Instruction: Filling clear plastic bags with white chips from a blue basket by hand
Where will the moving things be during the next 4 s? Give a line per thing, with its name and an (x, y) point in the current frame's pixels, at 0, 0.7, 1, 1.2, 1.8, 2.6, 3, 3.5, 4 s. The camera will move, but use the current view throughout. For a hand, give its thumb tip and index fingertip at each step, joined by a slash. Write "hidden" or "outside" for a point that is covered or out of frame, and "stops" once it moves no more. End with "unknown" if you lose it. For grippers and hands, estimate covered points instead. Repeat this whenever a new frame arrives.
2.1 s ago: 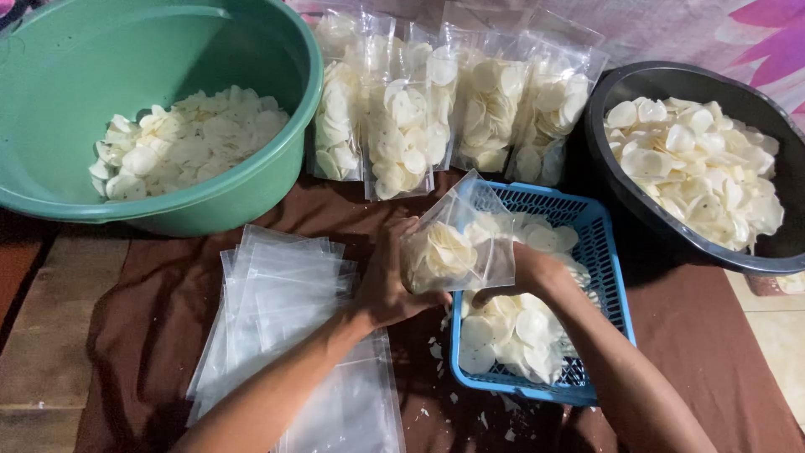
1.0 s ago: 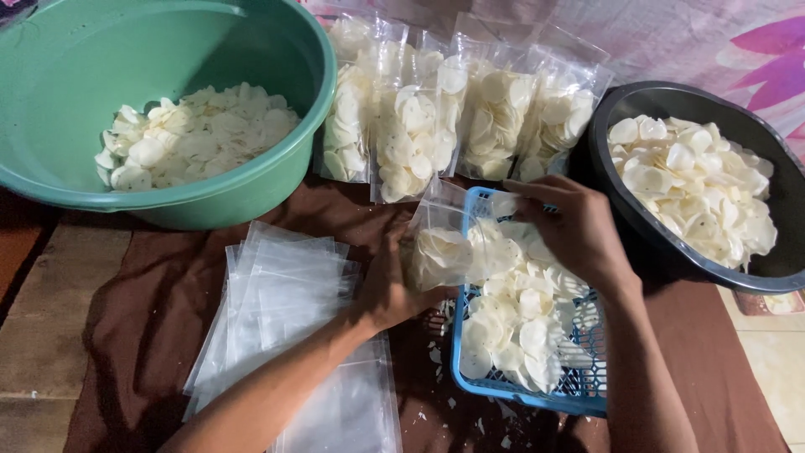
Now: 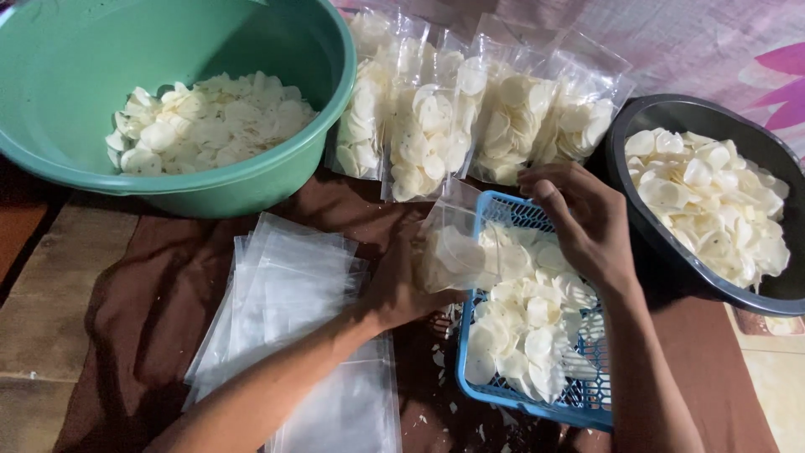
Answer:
right hand: (534, 185)/(518, 183) (517, 255)/(505, 253) (509, 252)/(515, 248) (526, 242)/(506, 250) (514, 234)/(518, 229) (522, 192)/(529, 199) (505, 243)/(497, 232) (529, 224)/(527, 221) (537, 228)/(541, 220)

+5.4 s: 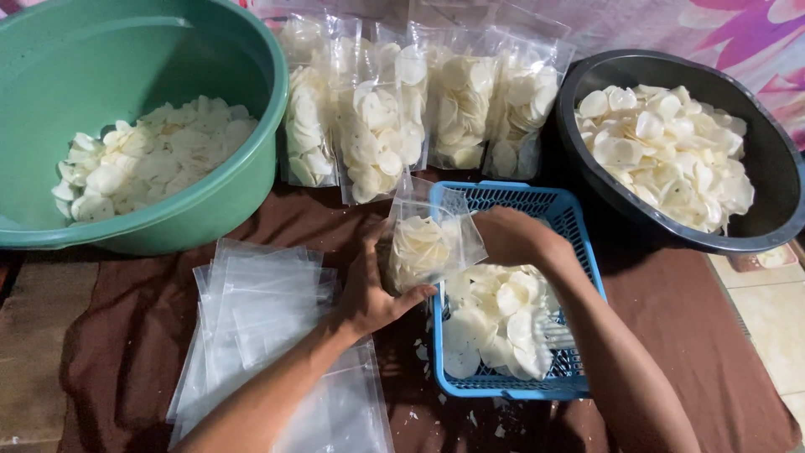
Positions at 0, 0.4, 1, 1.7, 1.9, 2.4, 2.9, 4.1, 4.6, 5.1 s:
round white chip: hidden hidden hidden hidden hidden (470, 194) (454, 210) hidden hidden hidden
right hand: (475, 257)/(481, 253) (486, 238)/(485, 239) (496, 180)/(487, 172) (484, 227)/(476, 229) (463, 245)/(464, 236) (474, 197)/(497, 203) (454, 229)/(481, 225) (486, 177)/(474, 177) (486, 253)/(476, 222) (462, 219)/(463, 207)

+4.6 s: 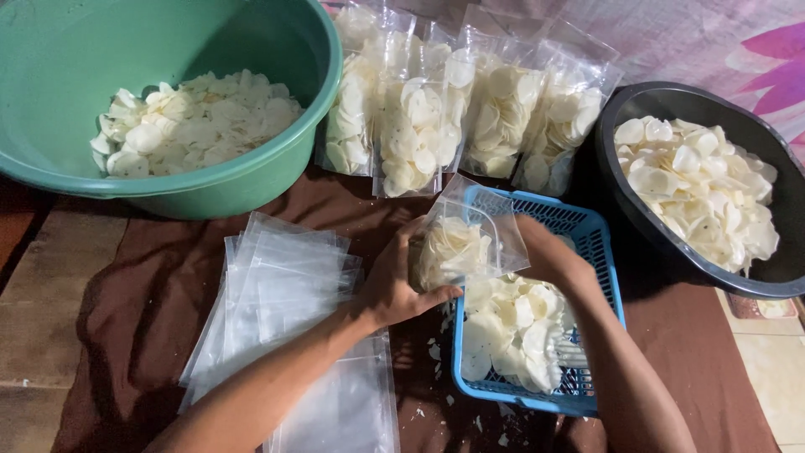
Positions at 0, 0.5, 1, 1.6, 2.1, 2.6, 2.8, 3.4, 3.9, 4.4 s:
round white chip: hidden hidden hidden hidden (501, 213) (538, 172) (491, 215) hidden hidden hidden
right hand: (510, 262)/(504, 230) (508, 223)/(510, 212) (487, 213)/(475, 215) (494, 239)/(495, 242) (523, 212)/(520, 206) (553, 185)/(568, 189) (500, 219)/(509, 212) (528, 183)/(517, 183) (509, 241)/(512, 240) (516, 225)/(511, 225)

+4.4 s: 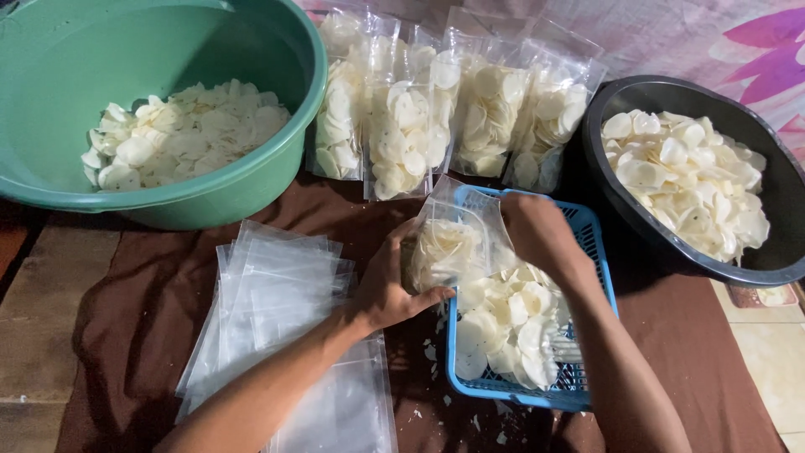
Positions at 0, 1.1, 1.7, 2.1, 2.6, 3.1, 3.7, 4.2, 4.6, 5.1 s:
clear plastic bag of chips: (450, 244) (438, 251) (433, 238) (442, 236) (439, 239) (442, 235) (442, 240) stops
left hand: (458, 294)/(420, 219) (465, 319)/(413, 216) (440, 267)/(405, 214) (446, 277)/(415, 218) (439, 272)/(430, 227) (440, 273)/(426, 221) (438, 270)/(420, 215) (441, 271)/(423, 216) (439, 270)/(424, 217) (444, 266)/(426, 220)
right hand: (507, 223)/(503, 223) (448, 238)/(456, 228) (426, 283)/(428, 274) (508, 175)/(492, 179) (471, 254)/(471, 235) (471, 258)/(485, 252) (525, 181)/(480, 175) (490, 200)/(467, 205) (473, 227)/(455, 250) (481, 267)/(474, 227)

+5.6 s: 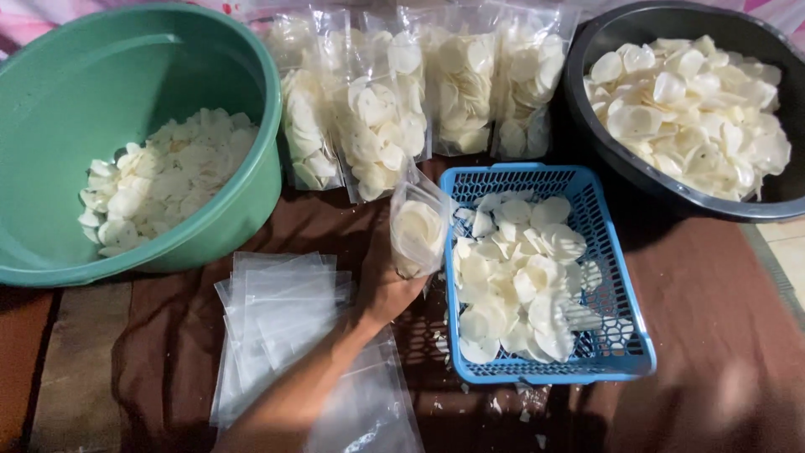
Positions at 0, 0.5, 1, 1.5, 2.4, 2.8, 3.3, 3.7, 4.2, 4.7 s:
clear plastic bag of chips: (418, 226) (422, 227) (424, 215) (430, 219) (436, 225) (436, 229) (425, 226) (427, 225) (431, 228) (439, 230)
left hand: (436, 260)/(409, 212) (436, 257)/(409, 207) (431, 248)/(400, 202) (429, 250)/(406, 206) (428, 255)/(397, 207) (420, 264)/(401, 210) stops

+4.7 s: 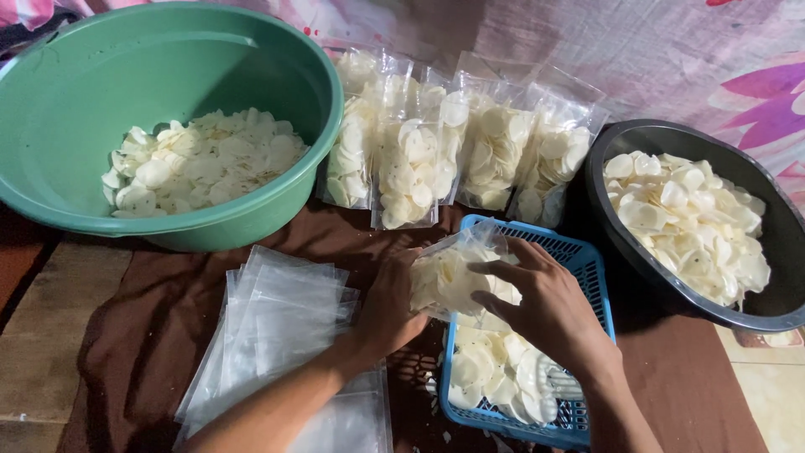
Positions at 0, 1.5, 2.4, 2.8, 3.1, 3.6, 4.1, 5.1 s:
clear plastic bag of chips: (455, 274) (453, 277) (439, 261) (433, 282) (432, 272) (446, 276) (446, 280) (447, 290)
round white chip: hidden hidden hidden hidden hidden hidden (465, 270) (444, 270)
left hand: (427, 304)/(424, 252) (425, 307)/(423, 254) (438, 294)/(412, 244) (440, 300)/(405, 245) (445, 300)/(416, 246) (447, 299)/(431, 259) (435, 306)/(427, 259) (436, 310)/(426, 261)
right hand: (480, 298)/(477, 270) (473, 306)/(478, 282) (459, 292)/(473, 258) (475, 322)/(486, 238) (517, 237)/(515, 211) (483, 277)/(487, 271) (485, 268)/(479, 273) (482, 287)/(465, 266)

